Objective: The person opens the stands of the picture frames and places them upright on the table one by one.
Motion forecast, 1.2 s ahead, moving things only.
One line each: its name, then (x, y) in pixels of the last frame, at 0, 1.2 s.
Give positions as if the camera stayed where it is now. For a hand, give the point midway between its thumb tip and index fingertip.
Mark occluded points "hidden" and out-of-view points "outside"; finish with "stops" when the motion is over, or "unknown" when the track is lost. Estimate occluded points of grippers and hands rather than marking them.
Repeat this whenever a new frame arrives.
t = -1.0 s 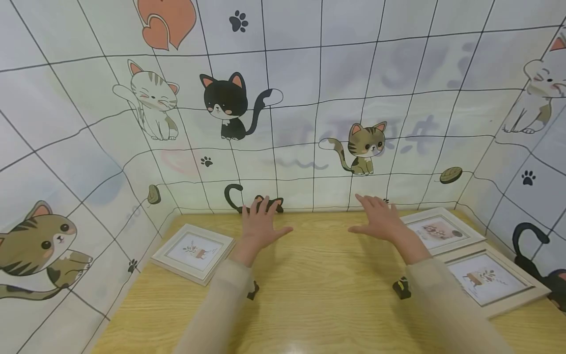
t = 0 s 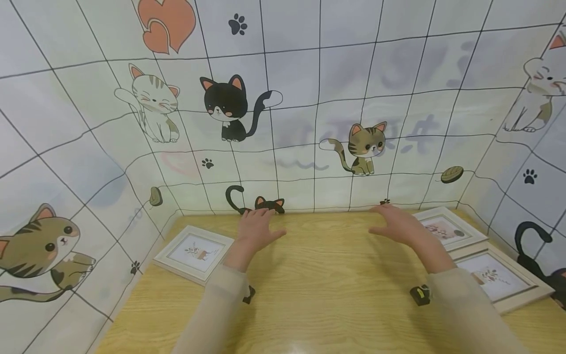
right hand: (372, 220) (416, 238)

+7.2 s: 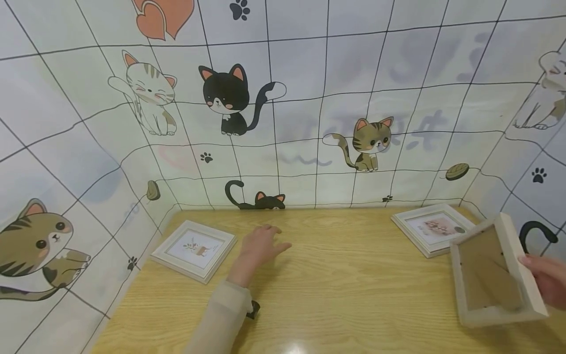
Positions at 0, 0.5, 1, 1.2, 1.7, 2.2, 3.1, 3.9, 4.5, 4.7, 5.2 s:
light wooden picture frame with plant print: hidden hidden (401, 222) (382, 219) (354, 215) (338, 217) (330, 217) stops
left hand: (289, 239) (292, 239) (293, 238) (293, 236) (302, 231) (318, 232) (331, 224) stops

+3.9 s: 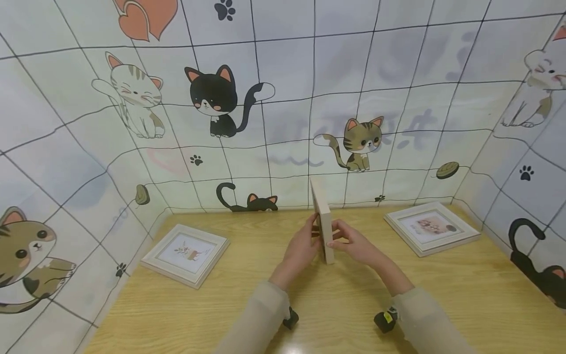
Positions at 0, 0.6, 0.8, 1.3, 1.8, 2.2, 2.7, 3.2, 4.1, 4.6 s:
left hand: (323, 224) (324, 228) (324, 228) (323, 228) (319, 227) (314, 228) (310, 227) (309, 228) (284, 234) (281, 238)

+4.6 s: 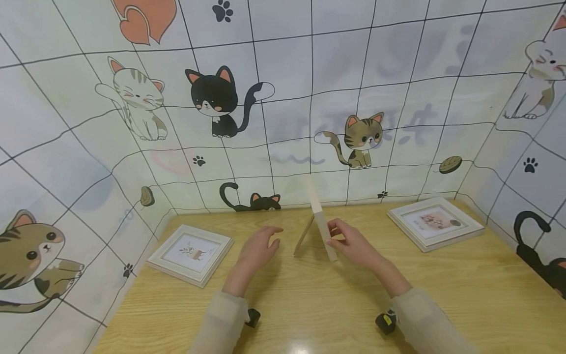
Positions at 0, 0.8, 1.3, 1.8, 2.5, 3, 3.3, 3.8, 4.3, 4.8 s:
light wooden picture frame with plant print: (320, 218) (317, 219) (318, 219) (318, 219) (318, 220) (324, 221) (332, 216) (344, 209) stops
right hand: (329, 236) (324, 238) (328, 211) (324, 197) (318, 201) (335, 202) (350, 200) (369, 200) (375, 201) (373, 204)

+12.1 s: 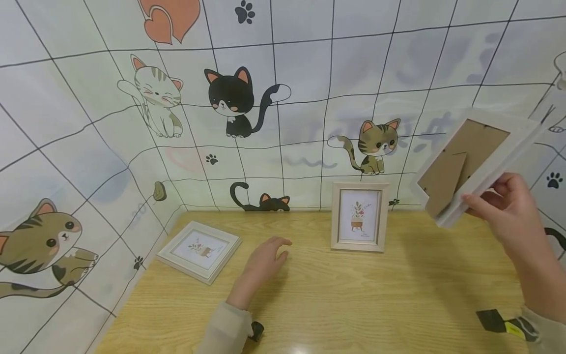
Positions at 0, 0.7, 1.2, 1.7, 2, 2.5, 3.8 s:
white picture frame with pink print: (471, 164) (416, 173) (369, 188) (348, 203) (340, 209) (328, 216) (325, 222)
left hand: (293, 248) (296, 242) (297, 232) (310, 232) (322, 237) (327, 243) (302, 242)
right hand: (476, 184) (425, 197) (380, 213) (360, 224) (350, 230) (340, 236) (336, 243)

